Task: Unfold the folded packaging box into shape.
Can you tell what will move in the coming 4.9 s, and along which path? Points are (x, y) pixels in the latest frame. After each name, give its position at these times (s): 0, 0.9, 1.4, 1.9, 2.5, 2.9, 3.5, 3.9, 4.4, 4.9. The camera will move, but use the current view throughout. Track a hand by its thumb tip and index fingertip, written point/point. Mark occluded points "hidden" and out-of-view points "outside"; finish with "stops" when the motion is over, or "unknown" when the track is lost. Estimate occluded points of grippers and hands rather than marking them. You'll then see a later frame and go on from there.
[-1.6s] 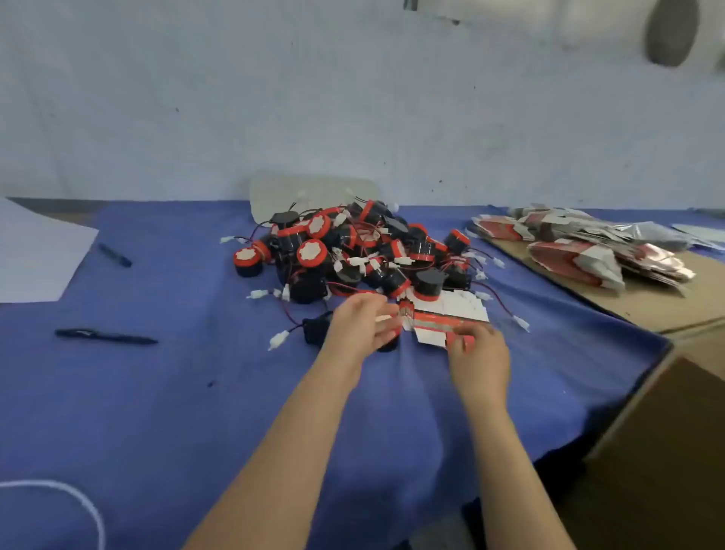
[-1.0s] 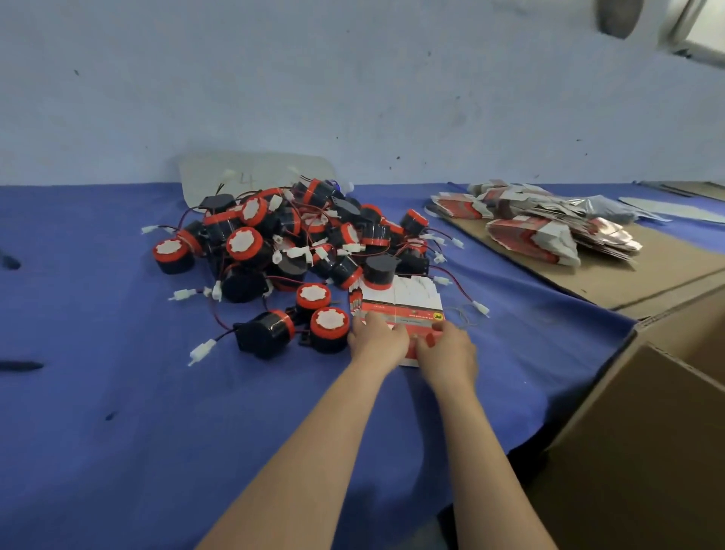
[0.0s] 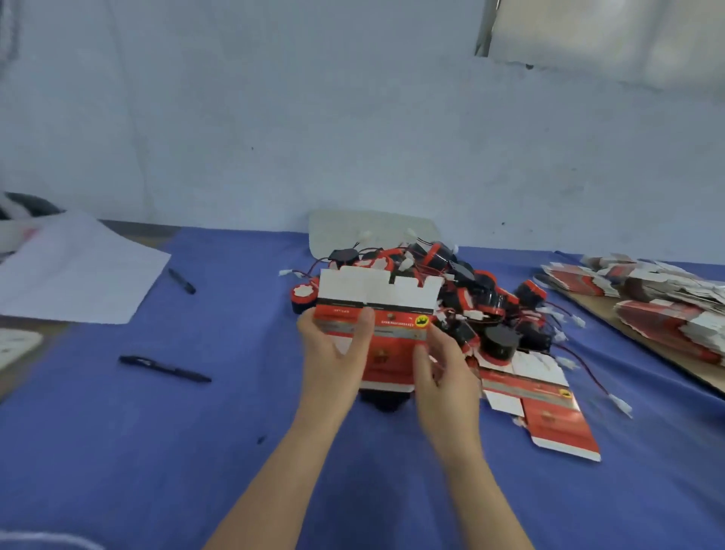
red and white packaging box: (376, 327) (321, 315) (331, 324) (348, 339) (355, 335) (348, 340) (360, 343) (353, 346) (347, 347) (334, 340)
left hand: (372, 310)/(335, 300) (293, 315)/(281, 305) (320, 315)/(293, 316) (320, 338)/(303, 290) (352, 332)/(327, 298) (318, 331)/(324, 309) (365, 345)/(345, 299) (340, 335)/(330, 300) (329, 346)/(325, 306) (318, 337)/(315, 295)
right hand: (419, 345)/(418, 319) (347, 331)/(358, 300) (352, 330)/(357, 332) (353, 328)/(369, 305) (367, 331)/(372, 303) (366, 335)/(364, 313) (371, 334)/(372, 316) (366, 339)/(364, 319) (361, 344)/(360, 320) (338, 343)/(335, 323)

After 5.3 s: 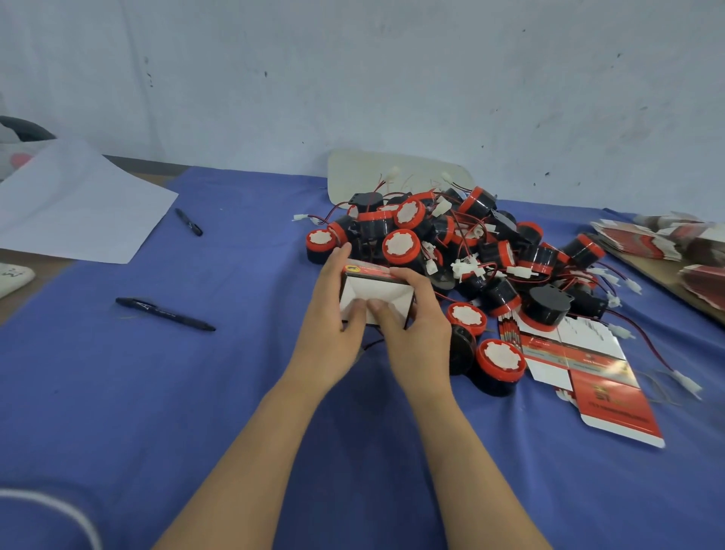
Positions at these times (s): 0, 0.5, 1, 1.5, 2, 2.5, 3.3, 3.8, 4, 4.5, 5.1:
red and white packaging box: (375, 295) (368, 289) (374, 289) (376, 294) (367, 281) (308, 302) (354, 333) (349, 337) (352, 346) (354, 313) (356, 315)
black and red wired sensor: (461, 349) (461, 349) (461, 349) (461, 349) (461, 349) (465, 346) (489, 352) stops
black and red wired sensor: (498, 366) (498, 366) (498, 366) (498, 366) (498, 366) (510, 371) (538, 379) stops
left hand: (358, 300)/(349, 241) (345, 268)/(335, 245) (346, 271)/(344, 251) (341, 267)/(351, 261) (361, 312)/(356, 249) (265, 282)/(282, 307) (292, 316)/(284, 284) (305, 275)/(316, 294) (279, 265)/(284, 266) (305, 265)/(358, 269) (314, 271)/(346, 281)
right hand: (372, 301)/(388, 268) (392, 283)/(387, 269) (373, 303)/(397, 269) (363, 298)/(398, 269) (385, 285)/(387, 265) (381, 335)/(405, 361) (402, 317)/(402, 321) (385, 294)/(376, 314) (381, 301)/(384, 340) (395, 297)/(380, 306) (410, 283)/(383, 294)

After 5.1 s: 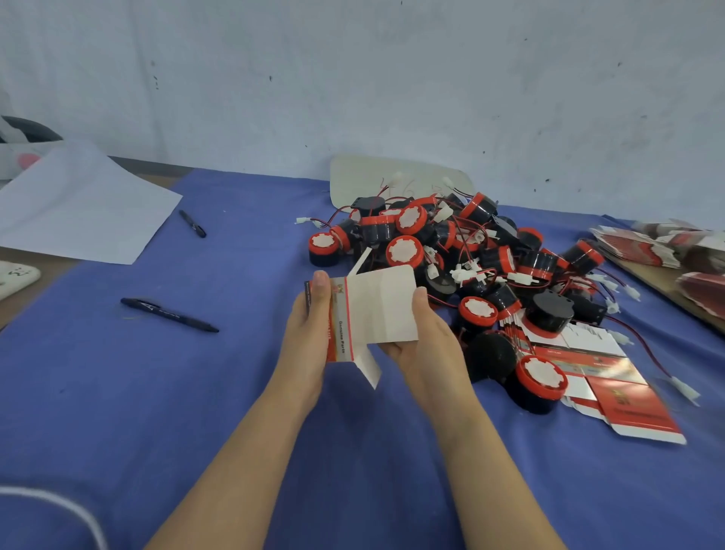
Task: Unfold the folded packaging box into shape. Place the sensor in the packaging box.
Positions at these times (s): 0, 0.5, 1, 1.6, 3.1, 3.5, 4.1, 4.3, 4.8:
red and white packaging box: (360, 318) (355, 318) (372, 326) (319, 292) (352, 306) (356, 303) stops
black and red wired sensor: (406, 253) (406, 253) (406, 253) (400, 253) (354, 321) (348, 317) stops
left hand: (320, 274)/(350, 284) (317, 269)/(361, 277) (334, 277)/(381, 281) (315, 280)/(273, 271) (355, 343)/(318, 319) (387, 345)/(382, 299) (386, 335)/(391, 307) (395, 336)/(395, 301) (387, 333)/(388, 301)
right hand: (414, 287)/(386, 297) (406, 293)/(384, 311) (388, 302)/(364, 328) (394, 269)/(410, 223) (358, 309)/(367, 316) (399, 301)/(377, 293) (386, 275)/(382, 296) (400, 292)/(387, 293) (405, 310)/(381, 307)

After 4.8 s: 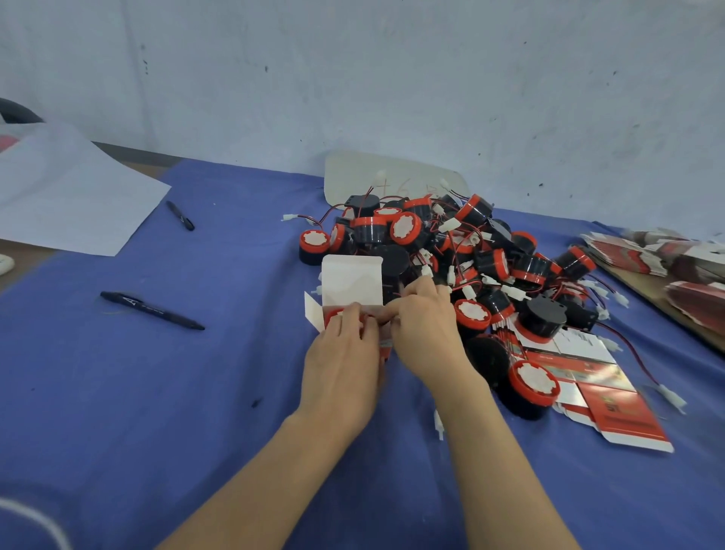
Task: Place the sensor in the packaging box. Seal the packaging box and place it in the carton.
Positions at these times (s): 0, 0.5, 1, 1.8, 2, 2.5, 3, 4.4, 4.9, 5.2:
red and white packaging box: (350, 304) (352, 303) (353, 303) (355, 304) (357, 304) (358, 322) (348, 328) (345, 320) (340, 304) outside
black and red wired sensor: (341, 318) (342, 316) (341, 315) (344, 314) (348, 318) (359, 329) hidden hidden hidden hidden
left hand: (378, 335)/(381, 303) (389, 346)/(390, 316) (374, 336)/(381, 321) (367, 337)/(385, 315) (364, 335)/(369, 325) (333, 318)/(339, 289) (309, 301)/(337, 297) (320, 312)/(325, 302) (319, 296)/(325, 280) outside
right hand: (397, 311)/(373, 308) (383, 304)/(382, 293) (386, 316)/(376, 313) (390, 309)/(379, 296) (380, 318)/(370, 315) (381, 321)/(380, 276) (364, 326)/(360, 305) (350, 313)/(361, 300) (346, 300)/(363, 270) outside

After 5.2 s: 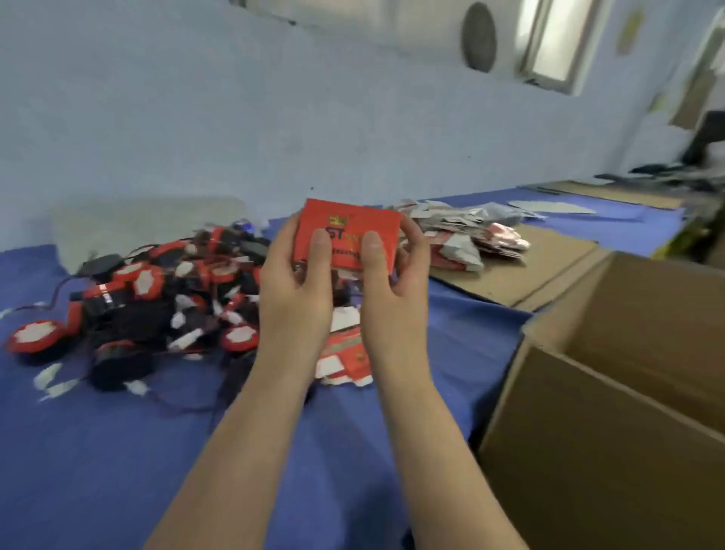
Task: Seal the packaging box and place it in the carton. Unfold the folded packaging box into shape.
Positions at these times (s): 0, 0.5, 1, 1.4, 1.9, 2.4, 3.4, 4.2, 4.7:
red and white packaging box: (346, 344) (346, 344) (346, 344) (344, 334) (358, 338) (318, 286) (98, 354) (83, 383) (125, 374)
left hand: (319, 225)/(316, 208) outside (334, 312)/(341, 314) (366, 341)/(379, 335) (372, 333)/(377, 328) (285, 276)/(271, 268) (71, 353)/(44, 344) outside/(9, 375) (63, 364)/(70, 347)
right hand: (361, 231)/(388, 207) outside (394, 353)/(387, 343) (363, 350)/(401, 326) (394, 335)/(401, 335) (350, 301)/(360, 262) (100, 346)/(107, 319) (92, 367)/(80, 343) (133, 357)/(122, 328)

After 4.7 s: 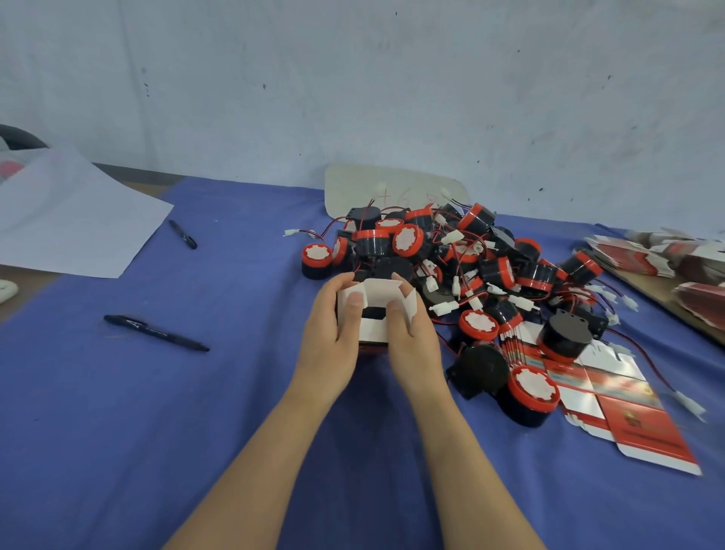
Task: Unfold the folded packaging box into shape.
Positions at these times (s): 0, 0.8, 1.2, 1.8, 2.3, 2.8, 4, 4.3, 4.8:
red and white packaging box: (376, 314) (380, 315) (351, 313) (360, 325) (363, 326) (361, 330) (338, 320) (337, 318) (366, 333)
left hand: (356, 287)/(362, 274) (358, 311)/(363, 286) (329, 305)/(339, 277) (334, 303)/(355, 283) (334, 305)/(358, 285) (327, 295)/(350, 282) (305, 287)/(333, 288) (314, 327)/(317, 292) (347, 291)/(349, 318)
right hand: (390, 302)/(388, 273) (387, 286)/(377, 304) (364, 302)/(361, 269) (359, 300)/(349, 302) (350, 316)/(360, 300) (346, 317)/(351, 304) (364, 309)/(370, 282) (347, 327)/(339, 330) (395, 282)/(385, 332)

